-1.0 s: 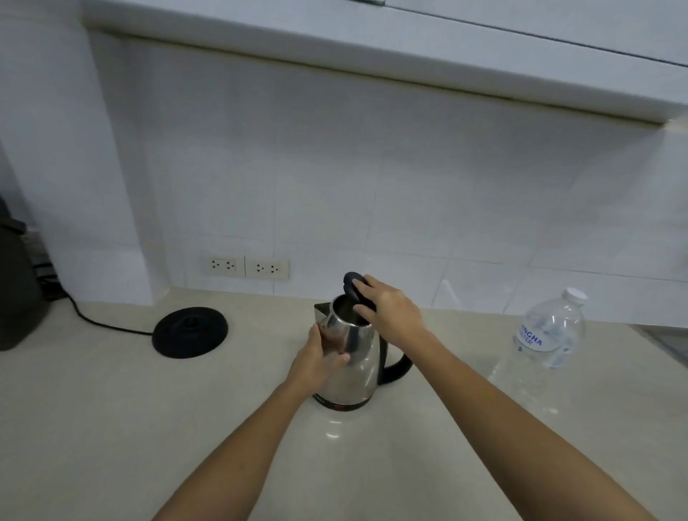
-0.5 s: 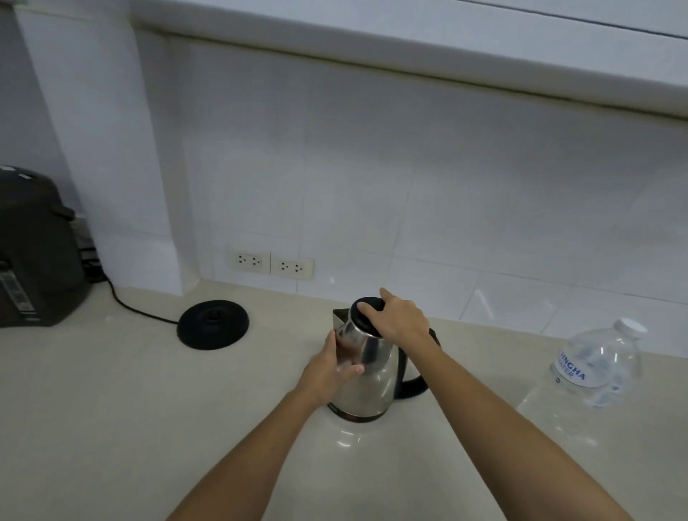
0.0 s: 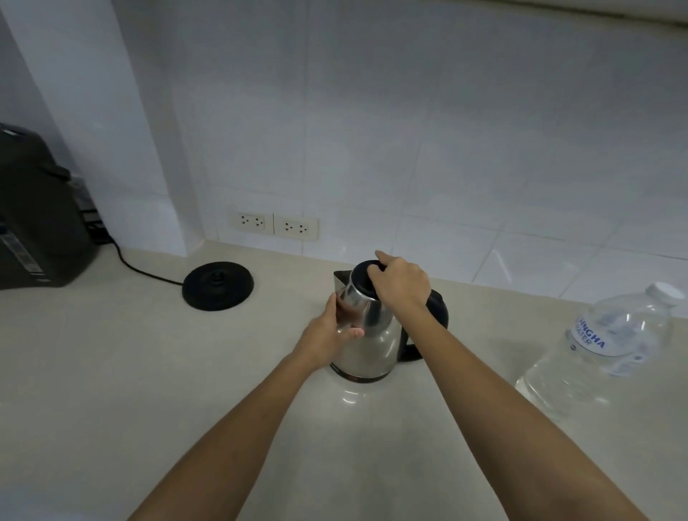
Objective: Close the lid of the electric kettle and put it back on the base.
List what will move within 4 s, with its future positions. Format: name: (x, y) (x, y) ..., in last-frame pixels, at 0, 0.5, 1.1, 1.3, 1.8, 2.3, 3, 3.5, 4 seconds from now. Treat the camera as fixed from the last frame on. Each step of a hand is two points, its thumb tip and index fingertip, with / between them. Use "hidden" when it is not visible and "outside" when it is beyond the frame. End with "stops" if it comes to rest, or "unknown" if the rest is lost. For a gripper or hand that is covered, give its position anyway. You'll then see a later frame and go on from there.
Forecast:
stainless steel electric kettle: (367, 325) (370, 326) (361, 316) (331, 285) (221, 245) (205, 251) (198, 248) stops
left hand: (363, 328)/(339, 290) (363, 337)/(347, 305) (363, 340)/(334, 298) (329, 309)/(308, 267) (211, 266)/(207, 224) (193, 266)/(194, 238) (191, 261)/(183, 237) (199, 267)/(172, 229) (200, 269)/(172, 233)
right hand: (378, 263)/(378, 248) (404, 288)/(418, 269) (415, 310)/(418, 303) (386, 283)/(389, 276) (269, 253)/(274, 244) (248, 263)/(252, 254) (244, 247)/(254, 235) (247, 241)/(260, 209) (247, 246)/(256, 218)

